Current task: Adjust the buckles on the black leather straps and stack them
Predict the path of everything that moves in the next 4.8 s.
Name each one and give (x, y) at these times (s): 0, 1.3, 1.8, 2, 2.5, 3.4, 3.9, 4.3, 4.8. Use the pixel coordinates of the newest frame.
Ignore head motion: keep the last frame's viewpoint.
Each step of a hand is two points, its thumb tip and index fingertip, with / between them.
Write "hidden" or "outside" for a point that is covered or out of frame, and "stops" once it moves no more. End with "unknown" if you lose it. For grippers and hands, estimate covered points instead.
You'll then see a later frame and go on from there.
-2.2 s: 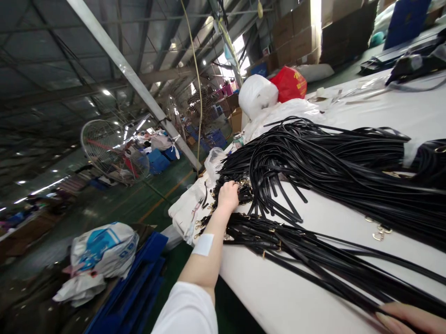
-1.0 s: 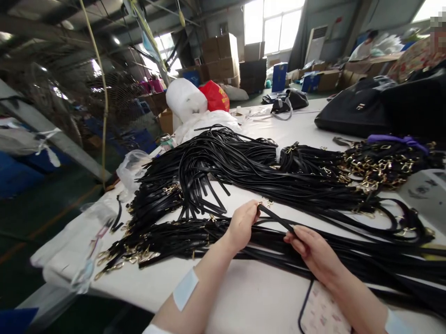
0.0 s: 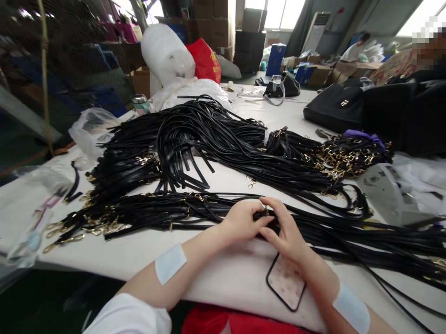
long black leather strap: (276, 224) (291, 207) (289, 208) (284, 215) (300, 216) (281, 221) stops
left hand: (270, 219)/(267, 222) (263, 210)/(260, 217) (263, 209)/(262, 215) (261, 209)/(258, 217) (267, 219)/(267, 208) (276, 229)/(274, 223) (275, 225)/(271, 218) (266, 216)/(265, 213) (271, 218)/(258, 214)
right hand: (260, 224)/(260, 201) (292, 201)/(288, 202) (289, 205)/(286, 205) (280, 214)/(274, 215) (301, 213)/(294, 200) (278, 214)/(276, 226) (276, 213)/(277, 220) (268, 226)/(269, 222) (270, 220)/(271, 218)

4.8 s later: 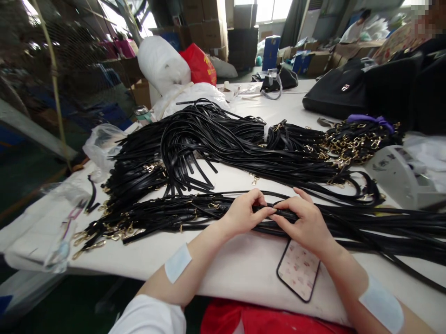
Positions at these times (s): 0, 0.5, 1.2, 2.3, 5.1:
short black strap with gold buckle: (263, 209) (245, 206) (235, 221) (265, 216) hidden
long black leather strap: (282, 213) (279, 213) (271, 219) (283, 217) hidden
left hand: (274, 211)/(262, 208) (249, 203)/(238, 214) (245, 232)/(243, 225) (280, 226)/(273, 217) (233, 204)/(216, 148)
right hand: (274, 214)/(275, 211) (277, 217)/(279, 213) (276, 216)/(280, 232) (283, 218)/(286, 226) (304, 170)/(295, 167)

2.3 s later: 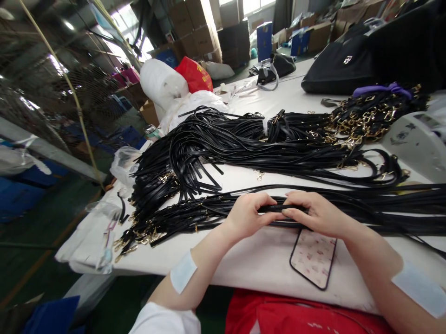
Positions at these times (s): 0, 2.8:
left hand: (283, 217)/(276, 209) (222, 201)/(199, 156)
right hand: (284, 209)/(290, 217) (307, 158)/(298, 157)

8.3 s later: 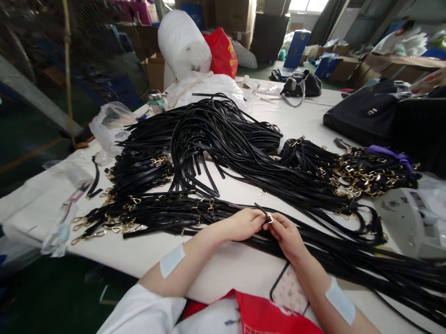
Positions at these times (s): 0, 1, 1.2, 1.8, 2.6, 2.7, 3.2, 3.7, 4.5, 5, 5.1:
short black strap with gold buckle: (267, 221) (268, 226) (268, 226) (273, 230) (273, 234) (273, 233) (275, 238) (273, 237) (273, 235) (260, 221) (261, 223)
long black leather strap: (282, 229) (298, 230) (298, 231) (302, 236) (293, 243) (293, 242) (291, 247) (288, 244) (288, 242) (295, 240) (292, 238)
left hand: (267, 218)/(265, 231) (272, 227)/(269, 236) (273, 227)/(268, 237) (276, 234)/(271, 234) (281, 241)/(279, 234) (281, 241)/(279, 234) (287, 247)/(285, 238) (285, 244)/(283, 234) (278, 234)/(285, 234) (260, 213)/(267, 218) (260, 215)/(267, 221)
right hand: (273, 220)/(267, 221) (313, 228)/(293, 226) (312, 228)/(293, 227) (304, 233)/(291, 229) (294, 234)/(296, 249) (294, 234)/(295, 249) (287, 236)/(284, 247) (288, 236)/(284, 246) (278, 242)/(280, 235) (291, 246)/(298, 245) (287, 248)/(290, 240)

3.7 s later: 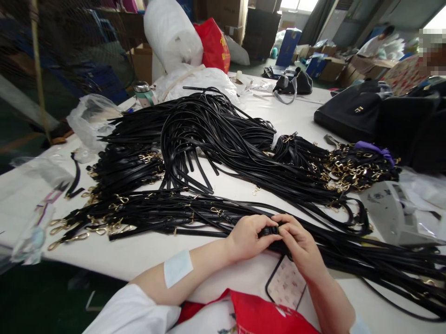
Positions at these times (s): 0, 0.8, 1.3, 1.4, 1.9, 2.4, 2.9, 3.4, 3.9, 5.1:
short black strap with gold buckle: (268, 231) (268, 229) (256, 215) (257, 217) (240, 235) (251, 241) (266, 242) (271, 246) (272, 249) (268, 247)
long black leather strap: (283, 238) (282, 235) (290, 233) (287, 231) (282, 242) (275, 245) (282, 246) (287, 248) (287, 254) (283, 253)
left hand: (280, 238)/(278, 228) (273, 228)/(279, 228) (256, 208)/(262, 212) (256, 210)/(262, 215) (243, 243)/(243, 241) (256, 251)/(250, 243) (271, 255)/(253, 246) (277, 258)/(259, 248) (281, 263)/(260, 252) (278, 258)/(278, 248)
right hand: (283, 230)/(279, 239) (273, 236)/(275, 229) (286, 240)/(292, 237) (282, 241)/(285, 233) (291, 234)/(277, 237) (277, 242)/(282, 257) (276, 244)/(281, 257) (279, 249)/(291, 262) (281, 252)/(286, 268) (280, 251)/(282, 266)

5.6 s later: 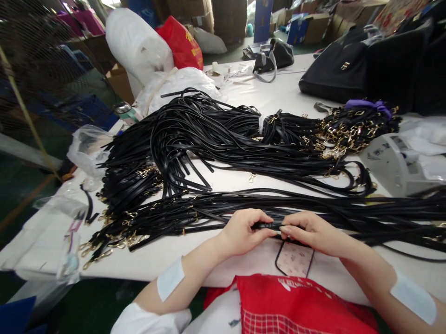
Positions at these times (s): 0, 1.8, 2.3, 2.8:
bundle of black buckled straps: (275, 209) (280, 204) (287, 209) (268, 206)
right hand: (280, 230)/(287, 243) (342, 218)/(333, 201) (355, 223)/(351, 216) (379, 214)/(361, 209)

